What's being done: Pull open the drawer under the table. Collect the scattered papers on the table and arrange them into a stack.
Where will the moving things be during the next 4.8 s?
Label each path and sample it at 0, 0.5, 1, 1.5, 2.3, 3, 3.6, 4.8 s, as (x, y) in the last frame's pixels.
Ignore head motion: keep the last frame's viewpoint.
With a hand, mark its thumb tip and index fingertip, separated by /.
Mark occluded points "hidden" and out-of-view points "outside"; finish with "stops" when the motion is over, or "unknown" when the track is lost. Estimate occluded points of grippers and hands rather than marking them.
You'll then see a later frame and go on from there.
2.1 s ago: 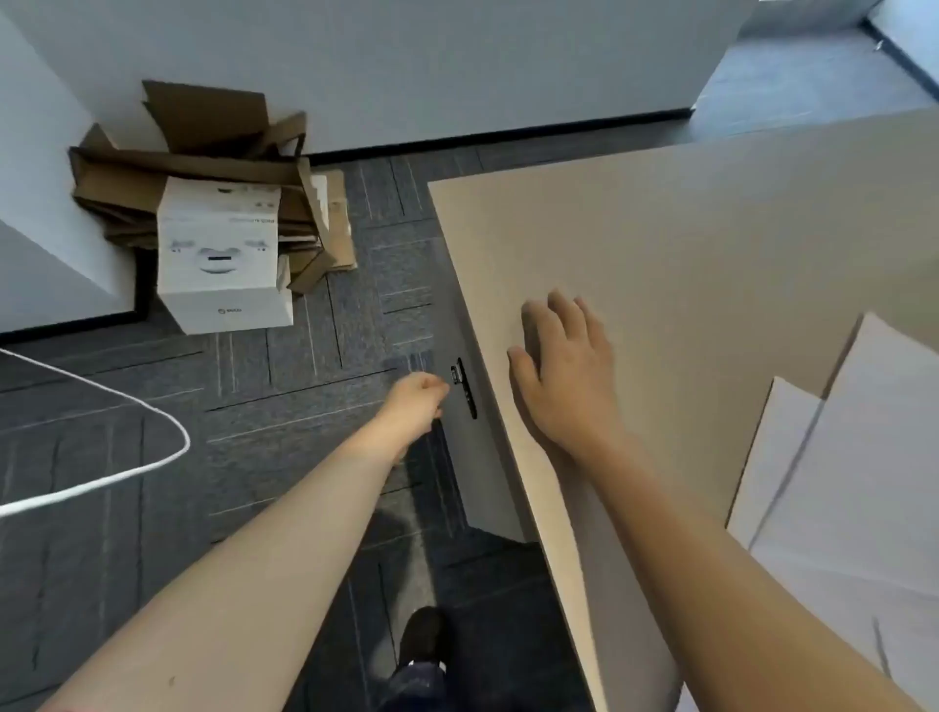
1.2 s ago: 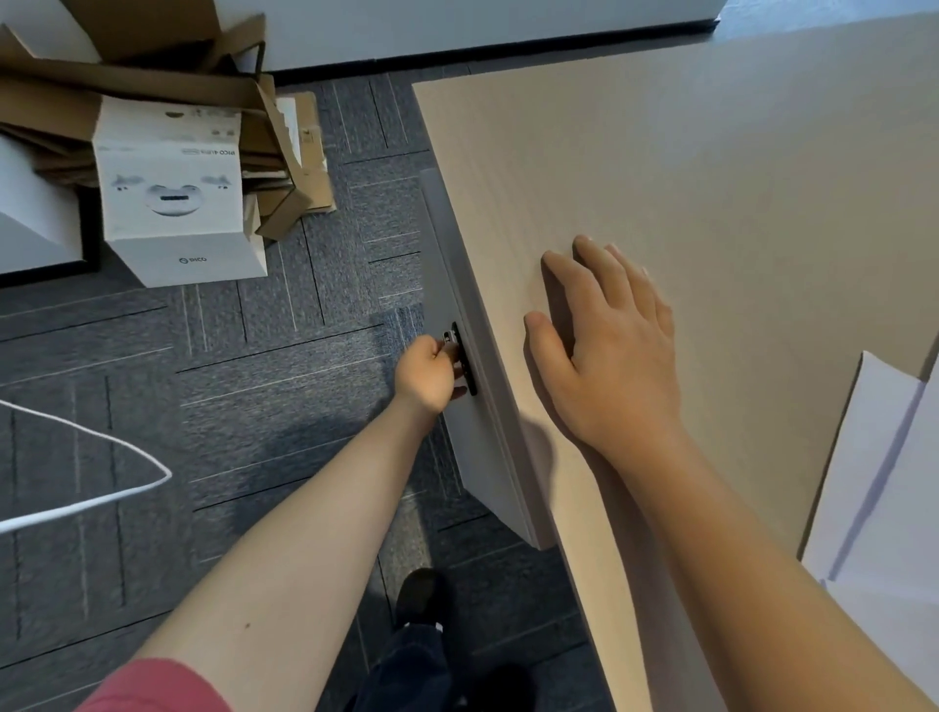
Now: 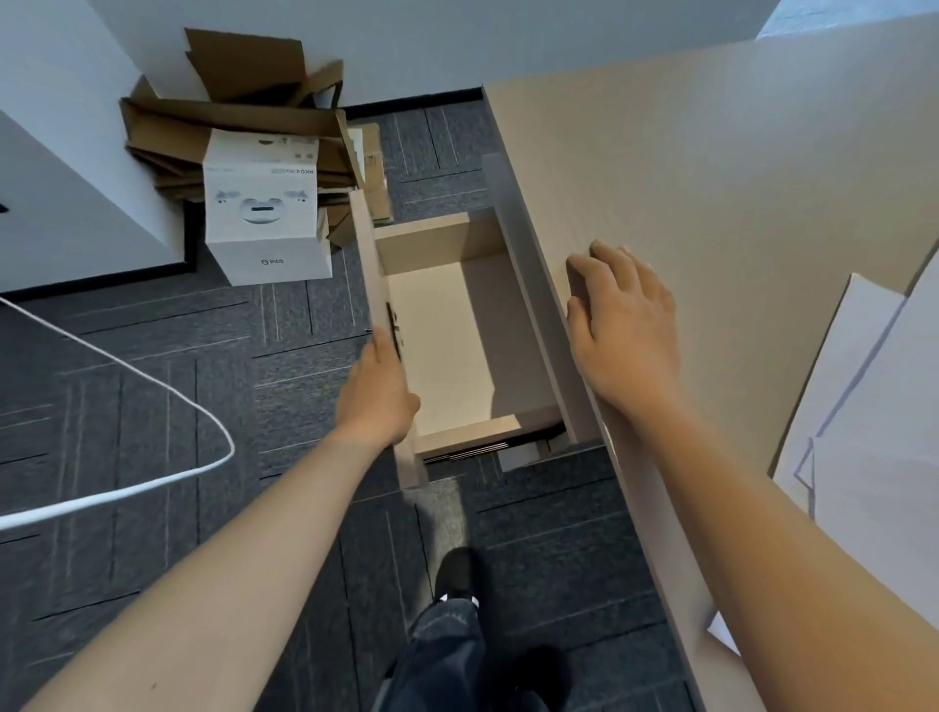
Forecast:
stack of white paper sheets: (912, 456) (912, 456) (912, 456) (917, 660) (879, 652) (843, 619) (869, 488) outside
left hand: (408, 392)/(375, 320) (479, 304)/(478, 289) outside outside outside outside outside outside
right hand: (577, 294)/(575, 253) (682, 271)/(660, 254) outside outside outside outside outside outside

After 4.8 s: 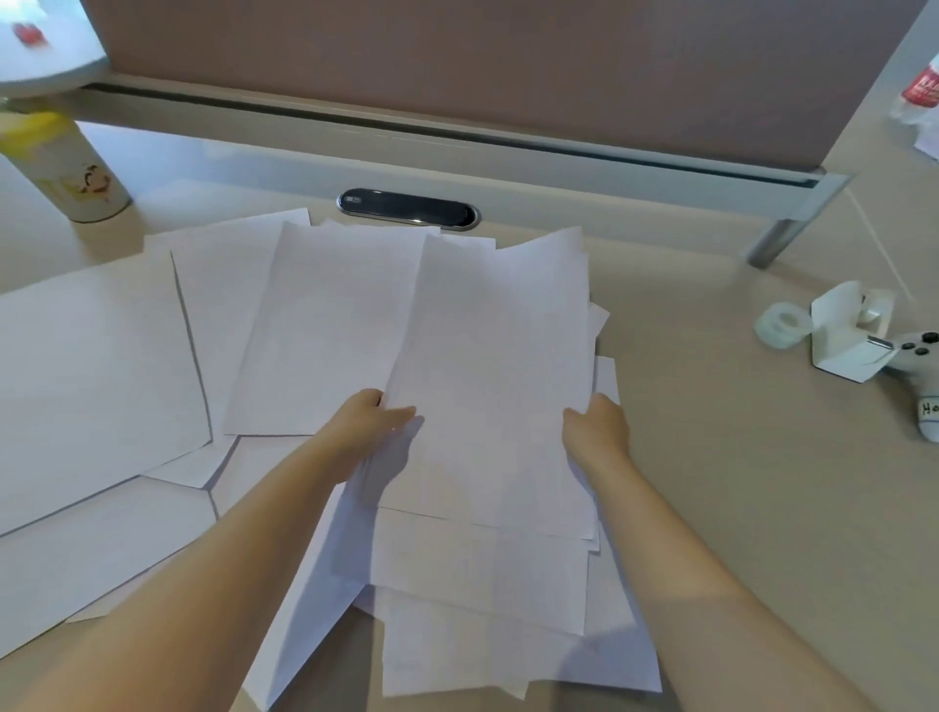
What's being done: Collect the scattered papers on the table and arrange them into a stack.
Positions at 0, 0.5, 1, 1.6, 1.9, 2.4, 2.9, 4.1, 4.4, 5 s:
stack of white paper sheets: (487, 426) (424, 379) (398, 378) (432, 408) (426, 390) (482, 423) (374, 398) (52, 412) (34, 439) outside
left hand: (413, 409)/(404, 422) (313, 366)/(311, 374) (318, 347)/(288, 319) (351, 372)/(349, 374) (341, 361)/(344, 362) (423, 372)/(400, 375) (279, 374)/(280, 366) outside outside outside
right hand: (573, 412)/(573, 411) (539, 388)/(546, 372) (470, 362)/(478, 346) (514, 378)/(530, 358) (542, 385)/(565, 371) (563, 403)/(555, 392) (458, 375)/(456, 355) (250, 338)/(237, 348) (196, 386)/(177, 391) (222, 381)/(204, 380)

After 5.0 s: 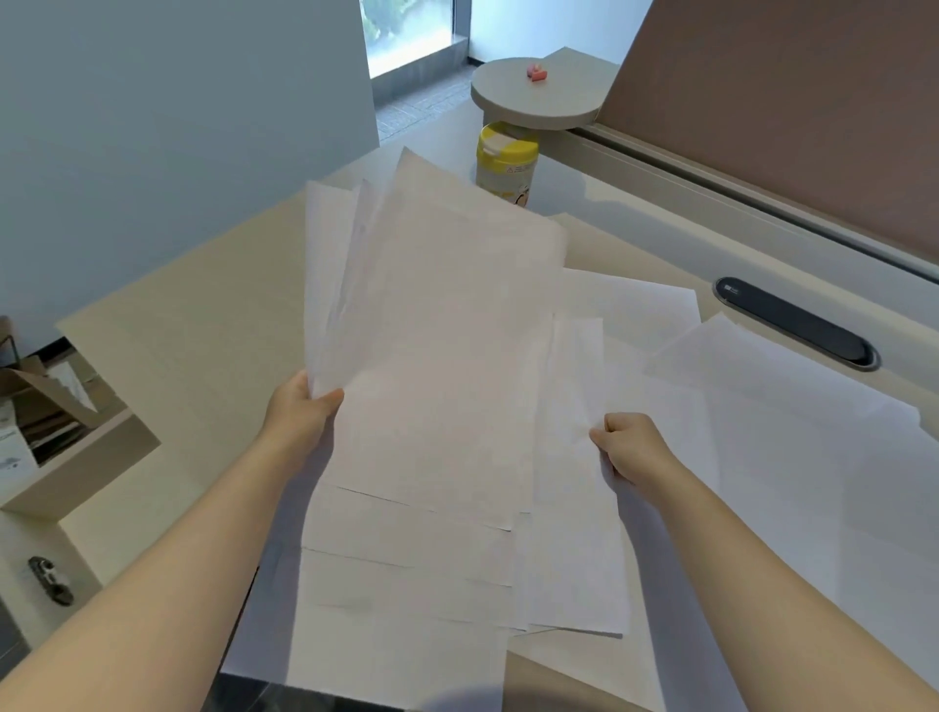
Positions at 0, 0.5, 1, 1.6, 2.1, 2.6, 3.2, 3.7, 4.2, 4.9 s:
stack of white paper sheets: (433, 433) (471, 463) (516, 470) (566, 467) (506, 427) (536, 407) (661, 537) (656, 537) (759, 645) (840, 687)
left hand: (336, 391)/(338, 373) (379, 405)/(367, 400) (433, 405)/(431, 392) (483, 417)/(455, 373) (434, 362)/(426, 360) (471, 368)/(460, 365) (583, 434)/(578, 434) (576, 450)/(573, 447) (669, 531)/(666, 527) (736, 588)/(752, 599)
right hand: (597, 436)/(616, 443) (610, 442)/(650, 419) (655, 443)/(672, 429) (658, 473)/(657, 443) (586, 424)/(589, 410) (634, 428)/(629, 393) (783, 570)/(788, 555) (852, 597)/(874, 568) outside outside

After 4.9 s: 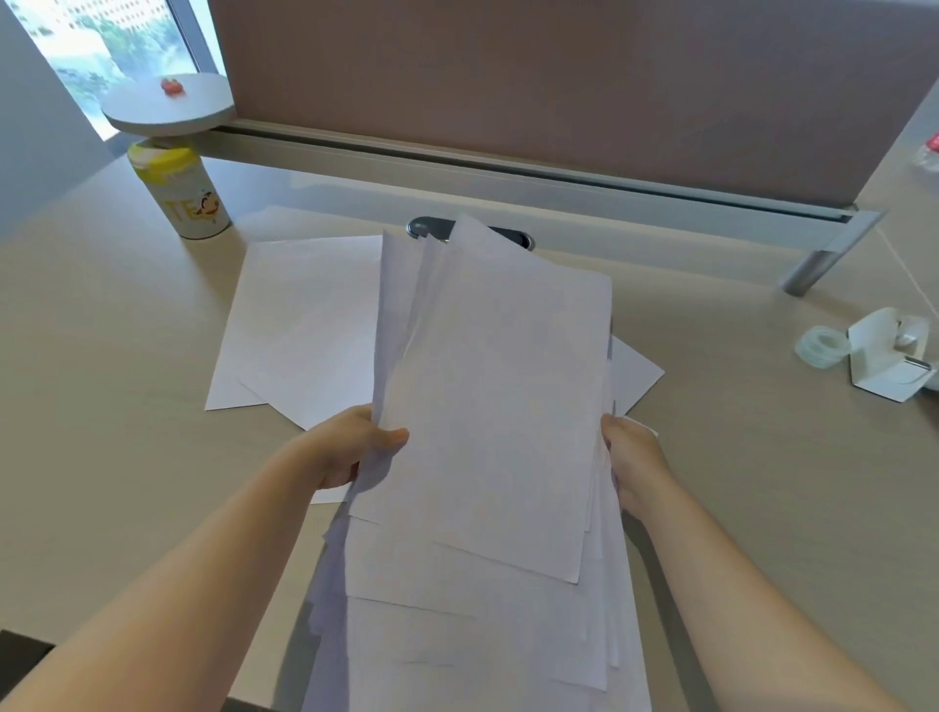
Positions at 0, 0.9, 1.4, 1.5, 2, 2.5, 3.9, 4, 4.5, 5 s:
stack of white paper sheets: (491, 470) (552, 472) (506, 443) (490, 438) (465, 459) (481, 427) (285, 369) (280, 358) (389, 363) (437, 389)
left hand: (407, 436)/(411, 438) (407, 387)/(395, 386) (358, 347)/(359, 361) (393, 367)/(398, 381) (393, 404)/(358, 393) (370, 376)/(315, 356) (217, 324)/(226, 325) (213, 325)/(222, 312) (325, 323)/(327, 328) (370, 325)/(373, 323)
right hand: (593, 418)/(582, 432) (639, 449)/(640, 414) (591, 413)/(587, 392) (573, 411)/(569, 390) (545, 395)/(557, 399) (553, 404)/(560, 380) (347, 332)/(339, 323) (350, 328)/(341, 298) (481, 338)/(469, 330) (521, 367)/(522, 348)

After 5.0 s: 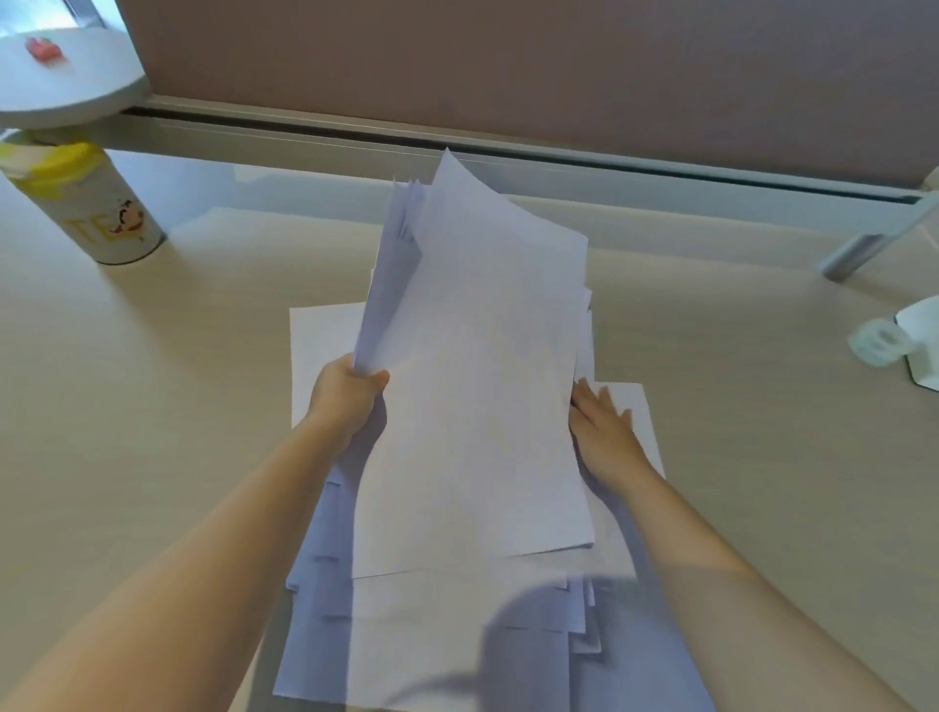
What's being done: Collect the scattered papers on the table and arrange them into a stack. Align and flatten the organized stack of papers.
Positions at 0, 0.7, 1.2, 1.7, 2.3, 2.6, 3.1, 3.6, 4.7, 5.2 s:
stack of white paper sheets: (472, 440) (453, 466) (372, 494) (308, 462) (55, 92) (149, 236) (95, 191) (21, 107) outside outside
left hand: (380, 370)/(381, 364) (366, 396)/(363, 398) (272, 432)/(227, 441) (161, 453)/(141, 422) outside (50, 337)/(5, 287) outside outside outside outside
right hand: (572, 405)/(563, 375) (526, 408)/(552, 392) (437, 424)/(465, 413) (400, 407)/(399, 400) (291, 216)/(303, 194) (330, 299)/(335, 252) (287, 198)/(282, 140) (200, 105)/(204, 34) (71, 99)/(67, 12) (59, 58)/outside

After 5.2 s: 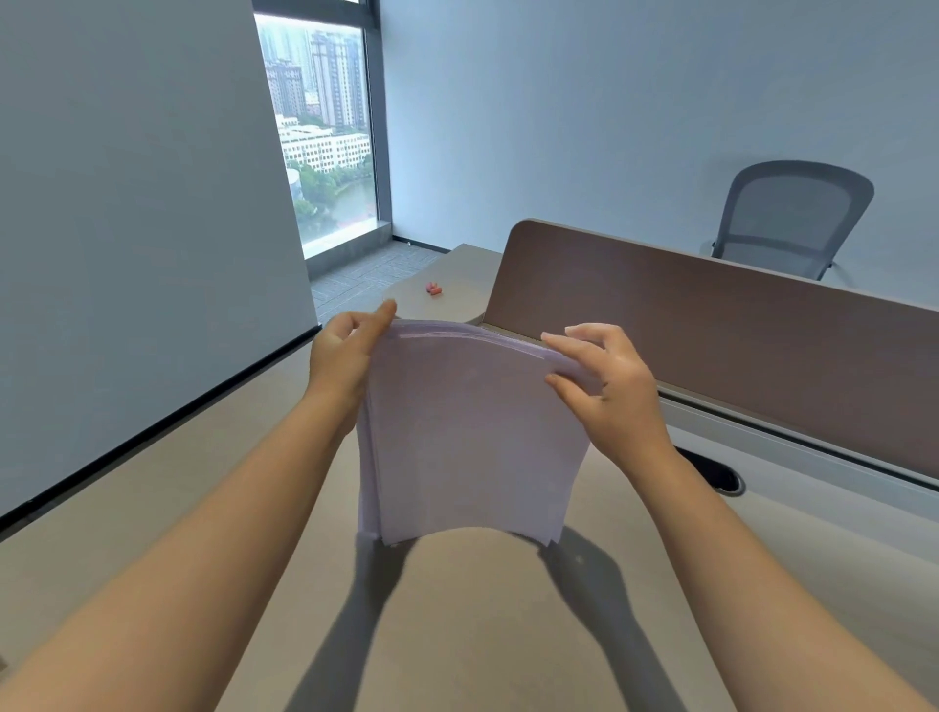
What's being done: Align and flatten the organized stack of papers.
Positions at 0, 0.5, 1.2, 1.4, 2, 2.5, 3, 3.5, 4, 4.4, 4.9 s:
stack of white paper sheets: (472, 433) (477, 436) (485, 436) (479, 411) (449, 436) (433, 453) (410, 417) (415, 446) (370, 492) (363, 451) (332, 486)
left hand: (390, 298)/(388, 323) (393, 318)/(393, 328) (437, 425)/(434, 391) (421, 396)/(415, 363) (398, 396)/(399, 392) (331, 411)/(257, 360) (315, 421)/(305, 402) (317, 449)/(312, 446) (304, 402)/(320, 399) (294, 457)/(291, 449) (280, 424)/(280, 424)
right hand: (549, 367)/(542, 330) (536, 370)/(546, 348) (531, 432)/(541, 408) (534, 399)/(546, 379) (537, 395)/(567, 362) (513, 416)/(507, 412) (504, 435)/(499, 419) (505, 441)/(500, 418) (415, 429)/(402, 428) (425, 432)/(425, 420) (425, 427)/(410, 413)

